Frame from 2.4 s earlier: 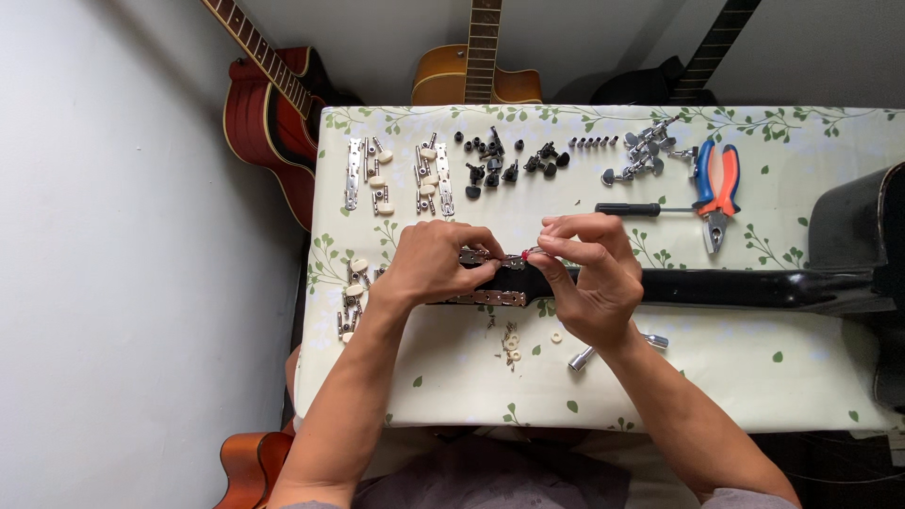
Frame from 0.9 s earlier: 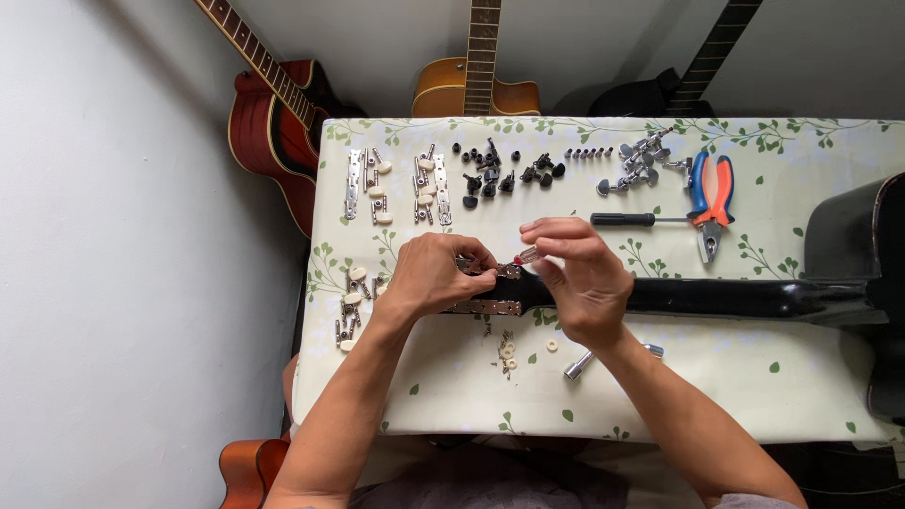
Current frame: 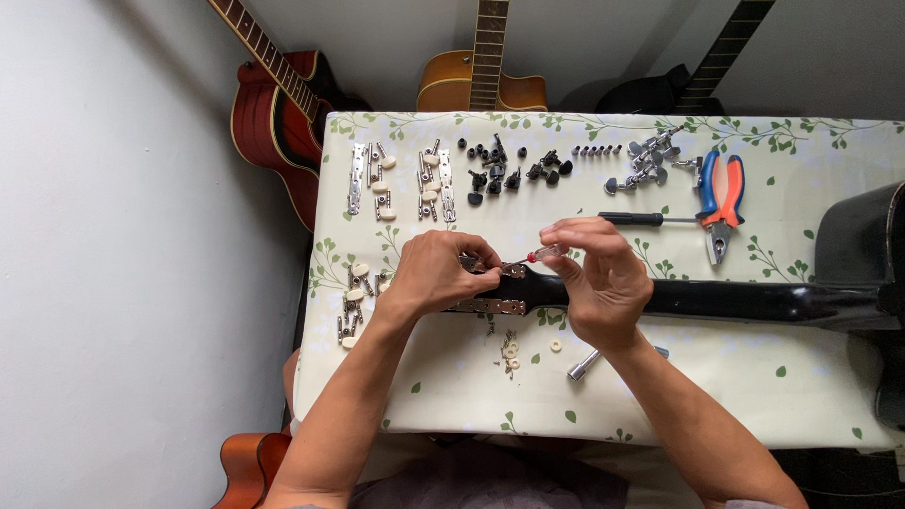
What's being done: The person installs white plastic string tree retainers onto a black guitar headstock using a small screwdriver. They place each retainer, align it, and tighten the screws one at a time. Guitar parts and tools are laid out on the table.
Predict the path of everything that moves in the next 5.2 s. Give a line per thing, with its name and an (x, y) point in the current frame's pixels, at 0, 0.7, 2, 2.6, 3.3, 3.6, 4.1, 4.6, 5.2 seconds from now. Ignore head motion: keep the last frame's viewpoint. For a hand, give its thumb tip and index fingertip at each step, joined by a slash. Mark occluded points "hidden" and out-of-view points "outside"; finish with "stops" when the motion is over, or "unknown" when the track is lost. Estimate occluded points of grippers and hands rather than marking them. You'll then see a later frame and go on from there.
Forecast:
right hand: (545, 254)/(555, 239) (537, 254)/(554, 239) (521, 248)/(539, 240) (530, 255)/(538, 242) (546, 252)/(544, 243) (537, 256)/(544, 246) (537, 253)/(551, 240) (535, 258)/(544, 241) (542, 257)/(551, 241)

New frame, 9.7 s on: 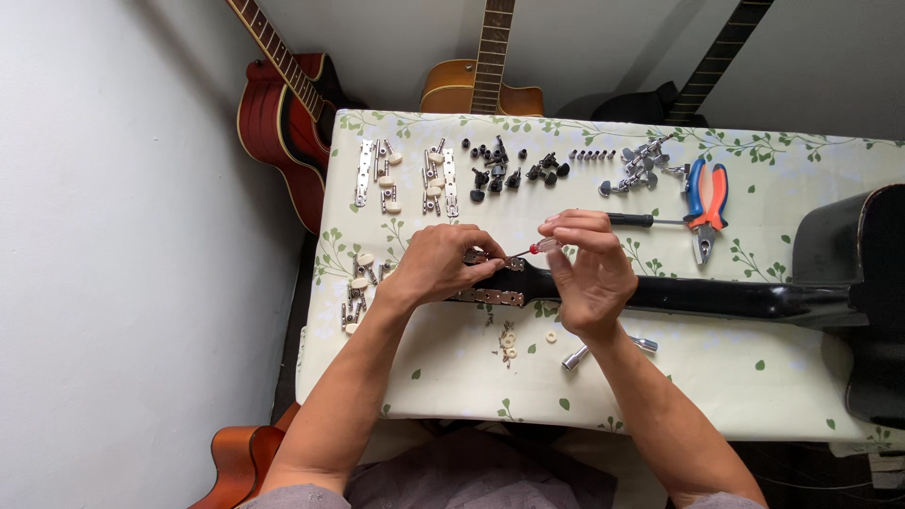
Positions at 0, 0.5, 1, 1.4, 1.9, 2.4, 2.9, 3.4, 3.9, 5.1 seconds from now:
right hand: (547, 250)/(553, 236) (550, 246)/(550, 233) (547, 246)/(553, 233) (536, 246)/(554, 233) (552, 239)/(569, 230) (552, 238)/(569, 229) (572, 222)/(588, 218) (539, 243)/(555, 234) (530, 255)/(537, 247) (552, 238)/(562, 232)

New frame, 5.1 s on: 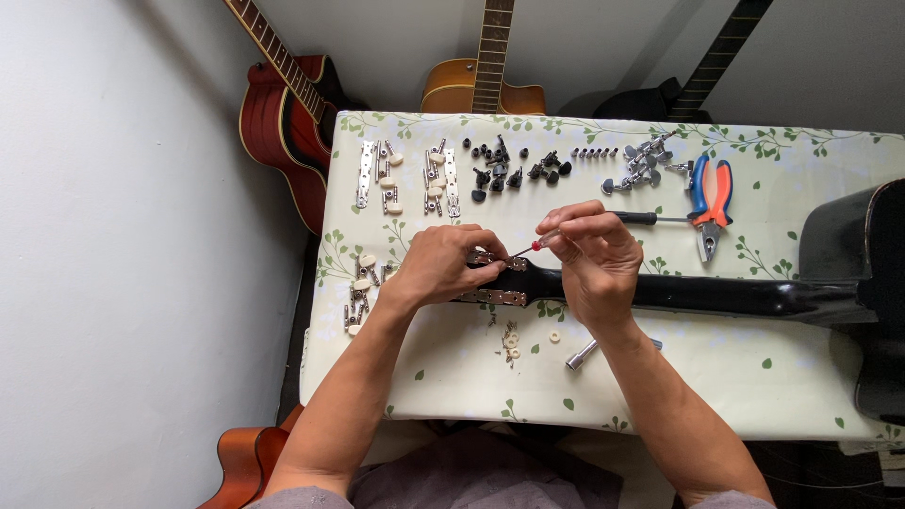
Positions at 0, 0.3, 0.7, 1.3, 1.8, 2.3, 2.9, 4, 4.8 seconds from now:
small screwdriver with clear and red handle: (539, 245) (537, 242) (534, 245) (537, 242) (538, 242) (538, 239) (568, 245) (569, 245) (585, 261)
left hand: (500, 265)/(501, 260) (501, 265)/(501, 259) (501, 265)/(499, 260) (500, 267)/(500, 260) (500, 267)/(500, 260) (501, 266)/(499, 260) (503, 261)/(496, 263) (506, 323)/(509, 310) (526, 276)/(527, 265)
right hand: (554, 237)/(564, 231) (549, 246)/(557, 226) (553, 240)/(554, 232) (562, 238)/(556, 227) (548, 238)/(560, 229) (559, 232)/(559, 226) (580, 204)/(577, 195) (578, 205)/(568, 194) (634, 208)/(624, 268)

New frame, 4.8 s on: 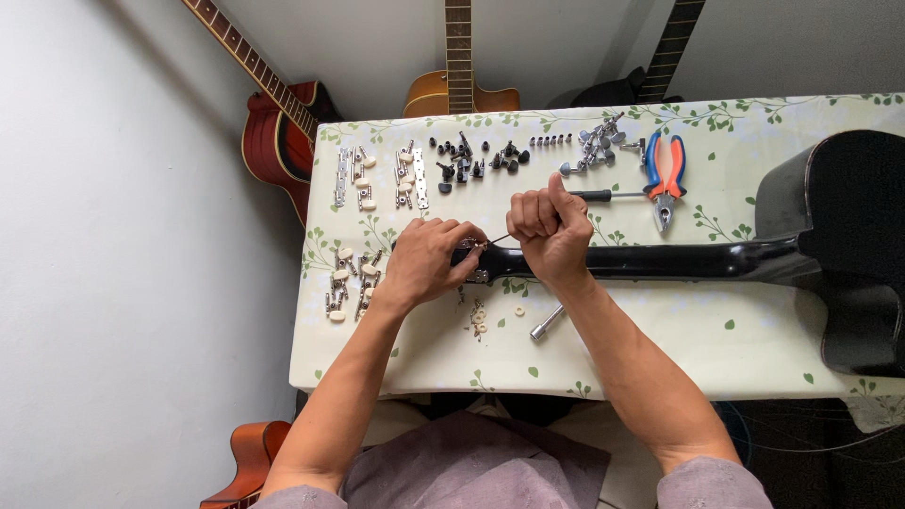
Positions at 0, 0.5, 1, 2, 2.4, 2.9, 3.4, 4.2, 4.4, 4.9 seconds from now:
small screwdriver with clear and red handle: (520, 230) (512, 229) (500, 224) (483, 220) (485, 223) stops
right hand: (557, 178)/(556, 234) (542, 195)/(532, 232) (482, 222)/(499, 222) (491, 220)/(490, 211) (492, 212)/(491, 209) (502, 202)/(498, 207) (499, 207)/(496, 209) (492, 213)/(498, 207) (499, 208)/(498, 204) (493, 213)/(499, 206)

